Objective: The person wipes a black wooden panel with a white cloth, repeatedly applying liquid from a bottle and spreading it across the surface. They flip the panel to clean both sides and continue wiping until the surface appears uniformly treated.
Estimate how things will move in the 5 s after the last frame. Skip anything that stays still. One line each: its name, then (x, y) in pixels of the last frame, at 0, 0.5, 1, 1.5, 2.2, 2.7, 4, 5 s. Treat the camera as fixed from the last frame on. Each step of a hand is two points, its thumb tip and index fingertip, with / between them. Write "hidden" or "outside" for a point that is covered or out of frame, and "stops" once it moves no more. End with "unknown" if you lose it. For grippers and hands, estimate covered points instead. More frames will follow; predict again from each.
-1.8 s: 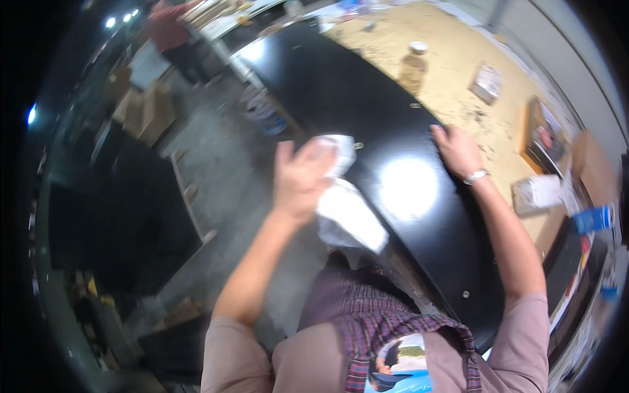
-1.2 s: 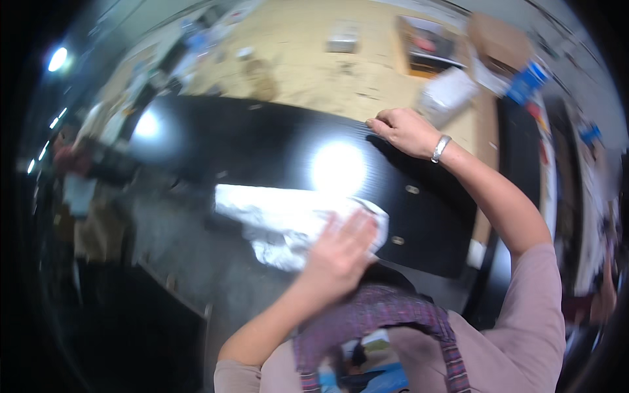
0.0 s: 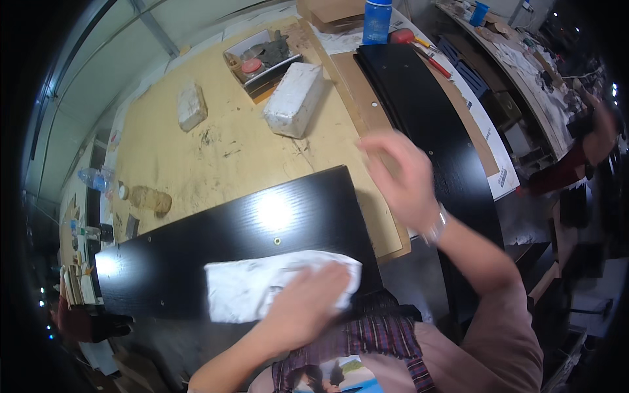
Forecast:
white wiping cloth: (275, 285) (296, 250) (239, 260) (221, 275) (139, 285) (141, 278) (146, 282) (125, 289)
left hand: (331, 305)/(343, 269) (359, 238)/(364, 195) (252, 230)/(239, 196) (258, 258)/(244, 224) (146, 264)/(146, 244) (148, 253)/(155, 241) (150, 240)/(145, 229) (119, 251)/(116, 243)
right hand: (360, 166)/(354, 150) (371, 264)/(370, 236) (377, 260)/(376, 233) (404, 235)/(399, 217) (188, 204)/(212, 208) (183, 207)/(208, 218) stops

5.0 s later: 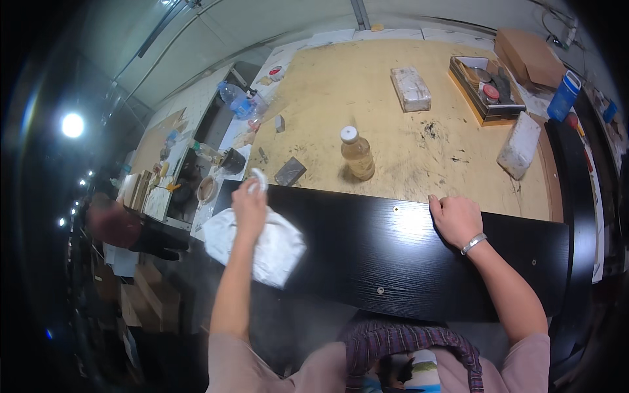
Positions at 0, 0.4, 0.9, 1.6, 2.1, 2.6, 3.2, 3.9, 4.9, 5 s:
white wiping cloth: (255, 241) (257, 239) (301, 267) (284, 265) (290, 263) (292, 272) (195, 262) (192, 256) (227, 268) (227, 269)
left hand: (272, 195)/(270, 184) (280, 196)/(278, 182) (328, 253)/(345, 241) (324, 236)/(313, 219) (329, 231)/(315, 217) (307, 247)/(306, 231) (208, 251)/(201, 242) (198, 236)/(196, 232) (228, 256)/(219, 243) (228, 256)/(219, 243)
right hand: (432, 198)/(444, 217) (432, 196)/(445, 217) (435, 196)/(449, 216) (432, 195)/(446, 214) (432, 195)/(446, 214) (433, 195)/(447, 215) (429, 197)/(443, 213) (452, 194)/(466, 210) (466, 190)/(484, 205) (465, 190)/(484, 205)

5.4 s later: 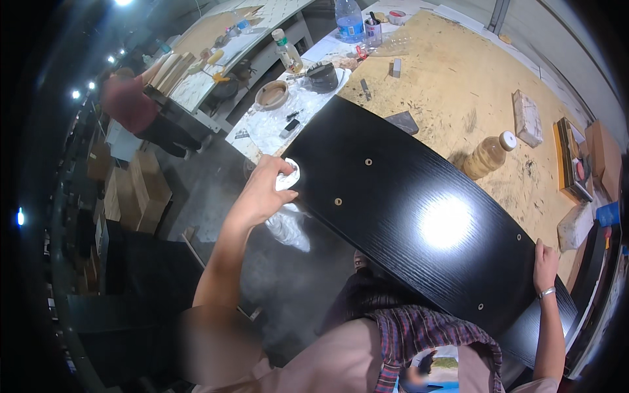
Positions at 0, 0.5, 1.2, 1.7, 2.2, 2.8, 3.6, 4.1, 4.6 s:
white wiping cloth: (286, 204) (287, 205) (328, 224) (429, 251) (429, 203) stops
small grey sanding block: (290, 129) (290, 129) (290, 129) (290, 129) (290, 129) (286, 120) (309, 149) (338, 106) (313, 137)
left hand: (293, 194)/(288, 172) (294, 197)/(288, 173) (334, 228)/(334, 206) (496, 254)/(489, 219) (246, 139)/(253, 137) (280, 129)/(280, 125) (301, 152)/(305, 136) (331, 110)/(333, 97) (301, 146)/(308, 127)
right hand: (540, 239)/(542, 258) (539, 238)/(541, 258) (538, 238)/(539, 258) (499, 253)/(498, 207) (456, 227)/(452, 204) (416, 229)/(431, 206) stops

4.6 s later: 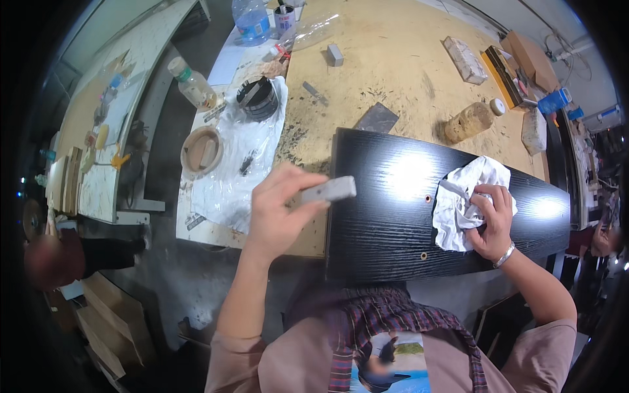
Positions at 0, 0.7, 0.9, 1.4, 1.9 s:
white wiping cloth: (470, 202) (467, 202) (450, 179) (444, 183) (445, 182)
small grey sanding block: (328, 191) (319, 264) (299, 279) (314, 272) (326, 278)
left hand: (323, 212)/(325, 185) (307, 274)/(310, 253) (294, 285)/(296, 265) (303, 277)/(306, 258) (317, 283)/(321, 264)
right hand: (470, 227)/(475, 201) (473, 215)/(475, 192) (441, 162)/(447, 141) (437, 168)/(444, 149) (435, 166)/(444, 150)

